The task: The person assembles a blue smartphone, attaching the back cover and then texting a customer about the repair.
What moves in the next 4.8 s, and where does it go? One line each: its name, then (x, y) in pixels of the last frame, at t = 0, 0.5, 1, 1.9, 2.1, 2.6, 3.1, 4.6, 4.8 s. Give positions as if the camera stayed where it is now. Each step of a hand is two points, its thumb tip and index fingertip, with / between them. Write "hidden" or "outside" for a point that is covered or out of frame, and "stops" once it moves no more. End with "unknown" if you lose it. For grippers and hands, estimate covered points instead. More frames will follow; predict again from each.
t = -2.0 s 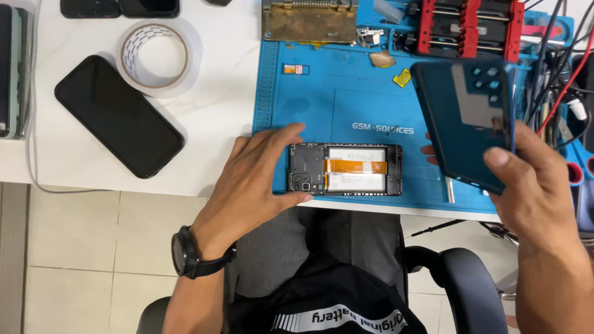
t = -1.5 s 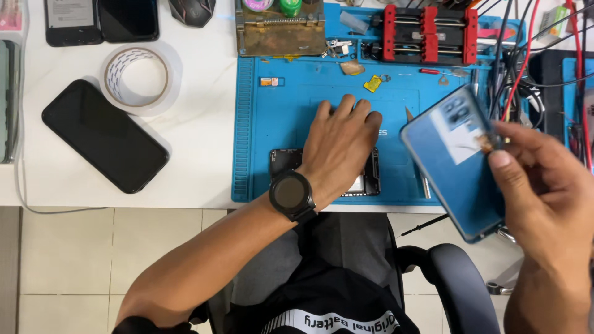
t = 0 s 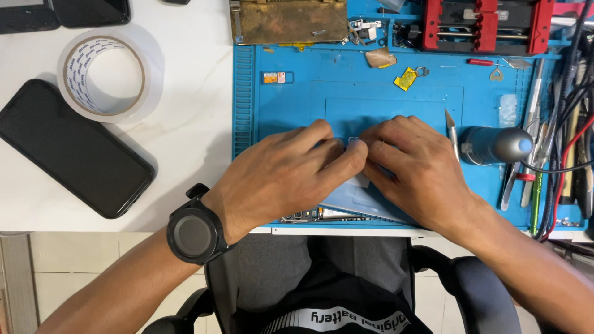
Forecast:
blue phone back cover: (381, 193) (373, 192) (381, 180) (386, 181) (386, 182) (384, 179) (407, 269) outside outside
left hand: (336, 153)/(350, 155) (336, 154)/(335, 153) (325, 144)/(313, 165) (326, 145)/(314, 163) (331, 151)/(315, 163) (318, 146)/(301, 159) (356, 246)/(350, 248) outside/(360, 332) outside
right hand: (360, 156)/(366, 161) (355, 158)/(357, 155) (363, 155)/(360, 150) (358, 157)/(358, 154) (357, 157)/(360, 156) (389, 227)/(371, 142) (386, 295)/(373, 240) (448, 332)/(414, 307) (451, 332)/(418, 310)

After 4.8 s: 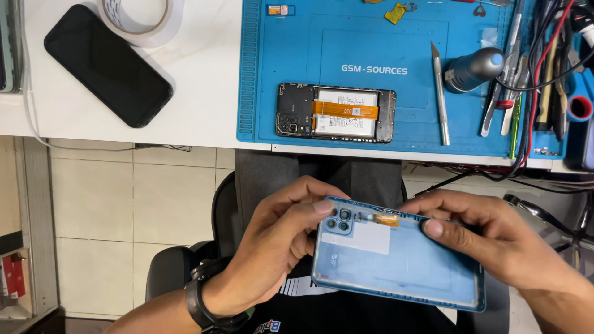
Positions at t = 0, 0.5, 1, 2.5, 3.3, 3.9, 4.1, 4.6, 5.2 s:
blue phone back cover: (399, 254) (422, 262) (417, 252) (351, 94) (331, 110) (332, 108) (332, 109) (339, 101) (344, 108)
smartphone body: (336, 113) (336, 113) (336, 113) (336, 113) (318, 137) (319, 138) (317, 137) (317, 127) (324, 122)
left hand: (325, 207)/(346, 210) (331, 214)/(349, 218) (323, 206)/(343, 209) (286, 118)/(265, 110) (296, 144)/(294, 139) (296, 142)/(295, 138) (295, 142)/(295, 138) (308, 135)/(294, 123) (298, 126)/(300, 121)
right hand: (428, 228)/(401, 219) (439, 226)/(407, 222) (438, 219)/(407, 213) (380, 129)/(361, 94) (360, 151)/(349, 104) (362, 154)/(345, 87) (364, 155)/(339, 88) (376, 149)/(353, 82) (386, 154)/(358, 76)

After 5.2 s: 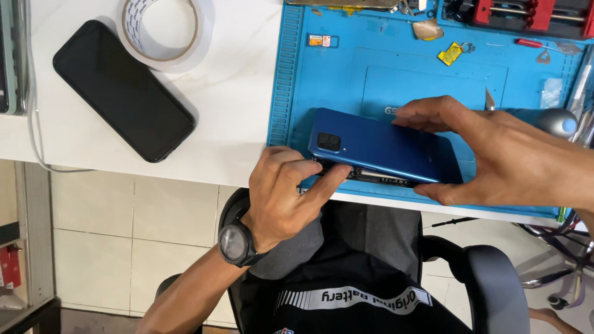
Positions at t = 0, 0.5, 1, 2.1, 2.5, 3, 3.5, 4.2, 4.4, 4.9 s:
blue phone back cover: (385, 148) (383, 149) (383, 149) (399, 152) (394, 152) (394, 148) (394, 149) (409, 156) (411, 157) (412, 171)
smartphone body: (371, 175) (373, 176) (372, 175) (378, 175) (379, 176) (379, 165) (383, 163) (390, 153) stops
left hand: (339, 172)/(345, 172) (336, 173)/(345, 171) (337, 171)/(348, 172) (341, 171)/(351, 170) (347, 171)/(351, 174) (348, 170)/(355, 162) (346, 174)/(351, 161) (352, 163)/(353, 157) (353, 164)/(355, 155) (360, 164)/(354, 159)
right hand: (429, 205)/(405, 117) (429, 205)/(405, 117) (428, 206)/(405, 118) (436, 205)/(431, 115) (434, 205)/(425, 119) (435, 202)/(435, 109) (439, 207)/(434, 115) (447, 206)/(445, 118) (448, 208)/(447, 115) (448, 230)/(447, 124)

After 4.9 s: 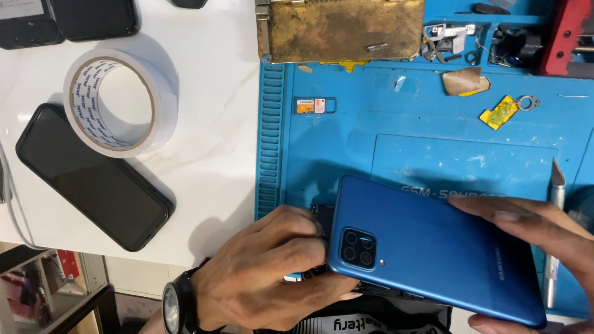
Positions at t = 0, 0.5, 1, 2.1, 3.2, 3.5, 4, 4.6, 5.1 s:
blue phone back cover: (434, 250) (448, 248) (433, 234) (422, 236) (429, 235) (421, 242) (414, 244) (400, 248) (392, 265)
smartphone body: (390, 289) (394, 282) (387, 275) (379, 277) (392, 275) (395, 284) (397, 289) (389, 286) (384, 288)
left hand: (355, 292)/(346, 286) (356, 293)/(354, 276) (357, 283)/(347, 277) (352, 284)/(343, 275) (359, 277)/(327, 282) (347, 286)/(345, 284) (339, 281)/(352, 283) (326, 276)/(320, 261) (364, 306)/(316, 274)
right hand: (480, 328)/(484, 205) (492, 333)/(491, 219) (400, 329)/(370, 277) (386, 300)/(371, 225) (433, 331)/(417, 212) (449, 318)/(411, 234) (449, 301)/(406, 228) (433, 308)/(385, 248) (420, 309)/(373, 237)

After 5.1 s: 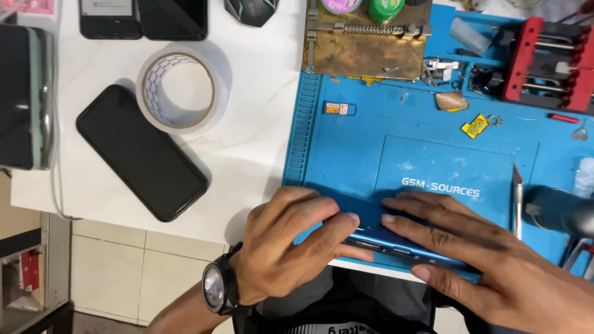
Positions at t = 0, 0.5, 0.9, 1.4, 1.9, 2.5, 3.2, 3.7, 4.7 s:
blue phone back cover: (401, 234) (400, 310) outside outside outside outside outside outside outside
smartphone body: (394, 252) (393, 313) outside outside outside outside outside outside outside
left hand: (382, 259)/(349, 227) outside/(320, 238) outside/(326, 279) outside/(322, 311) outside outside outside outside outside
right hand: (419, 278)/(381, 220) outside/(396, 290) outside outside outside outside outside outside outside

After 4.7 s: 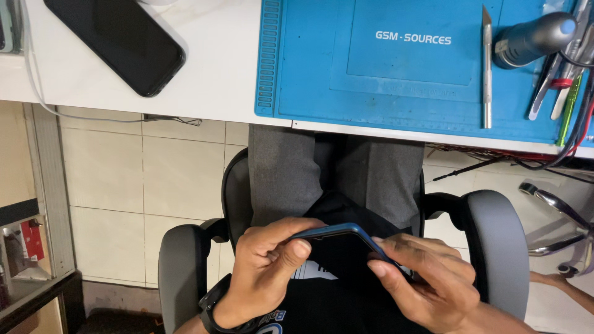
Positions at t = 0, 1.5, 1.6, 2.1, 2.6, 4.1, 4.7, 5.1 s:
blue phone back cover: (364, 239) (362, 231) (358, 229) (357, 226) (353, 219) (353, 230) (359, 60) (375, 61)
smartphone body: (342, 262) (340, 248) (338, 249) (337, 248) (333, 246) (323, 234) (335, 60) (358, 61)
left hand: (306, 250)/(327, 234) (329, 258)/(329, 253) (331, 260)/(329, 259) (330, 262)/(329, 261) (325, 253)/(321, 248) (313, 226)/(297, 176) (371, 66)/outside (401, 109)/(357, 15)
right hand: (372, 267)/(384, 250) (362, 258)/(388, 233) (361, 261)/(379, 235) (363, 263)/(379, 238) (361, 260)/(377, 231) (366, 221)/(343, 190) (360, 174)/(367, 88) (379, 167)/(384, 84)

